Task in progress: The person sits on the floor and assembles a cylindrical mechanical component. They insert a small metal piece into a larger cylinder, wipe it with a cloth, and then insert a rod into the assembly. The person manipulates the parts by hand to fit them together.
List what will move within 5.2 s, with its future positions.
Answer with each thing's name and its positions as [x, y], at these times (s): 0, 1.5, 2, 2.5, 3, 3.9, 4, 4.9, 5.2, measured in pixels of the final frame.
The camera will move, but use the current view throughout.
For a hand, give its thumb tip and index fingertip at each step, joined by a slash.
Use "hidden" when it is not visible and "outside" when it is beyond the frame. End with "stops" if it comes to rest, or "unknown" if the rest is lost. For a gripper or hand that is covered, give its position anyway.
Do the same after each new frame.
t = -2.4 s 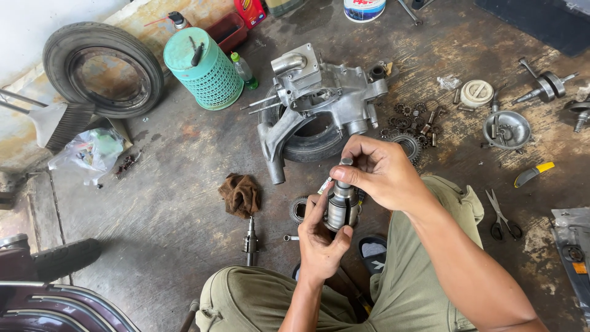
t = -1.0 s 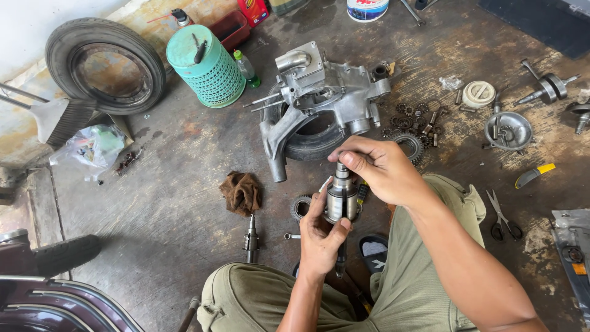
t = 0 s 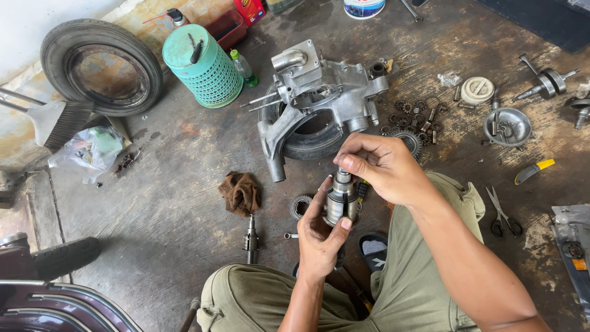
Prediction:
left hand: [350, 221]/[333, 182] [344, 218]/[329, 184] [339, 216]/[326, 183] [339, 215]/[325, 184] [339, 214]/[324, 182] [339, 212]/[326, 182] stops
right hand: [341, 165]/[340, 165] [333, 181]/[336, 155] [341, 175]/[331, 136] [332, 181]/[337, 139] [339, 170]/[329, 138] [338, 170]/[325, 144] [333, 171]/[322, 148] [327, 182]/[320, 145] [330, 178]/[324, 146]

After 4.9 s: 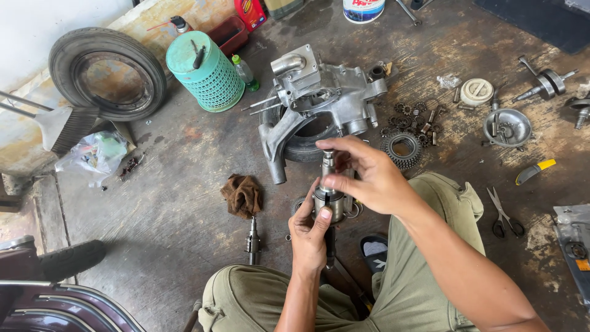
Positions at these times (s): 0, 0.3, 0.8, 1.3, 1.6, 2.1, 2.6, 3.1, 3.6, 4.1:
left hand: [332, 211]/[319, 182] [334, 213]/[322, 182] [336, 214]/[321, 183] [335, 213]/[320, 182] [335, 213]/[321, 182] [335, 214]/[322, 183] [333, 213]/[321, 183] [335, 213]/[322, 182] [336, 212]/[322, 180] [350, 213]/[327, 183]
right hand: [325, 184]/[317, 147] [328, 179]/[321, 147] [331, 180]/[323, 151] [331, 182]/[336, 126] [333, 181]/[333, 134] [332, 183]/[332, 133] [333, 181]/[337, 134] [333, 181]/[335, 134] [331, 180]/[335, 130] [355, 147]/[339, 141]

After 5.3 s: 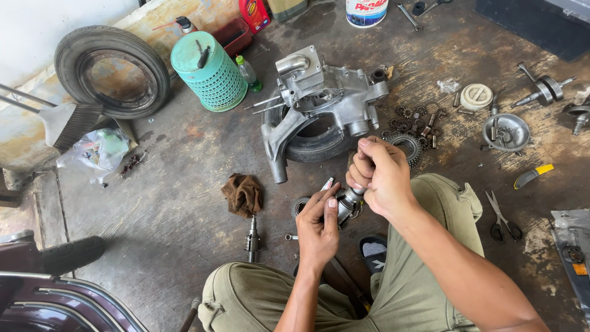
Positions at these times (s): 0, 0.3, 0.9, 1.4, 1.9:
steel cylindrical shaft assembly with rod: [345, 207] [344, 207] [343, 207] [321, 203] [317, 204]
left hand: [333, 200]/[340, 184] [331, 200]/[342, 187] [329, 196]/[343, 186] [319, 195]/[318, 185] [280, 197]/[308, 177]
right hand: [363, 142]/[365, 157] [361, 143]/[366, 159] [357, 142]/[361, 155] [337, 154]/[330, 142] [321, 177]/[316, 170]

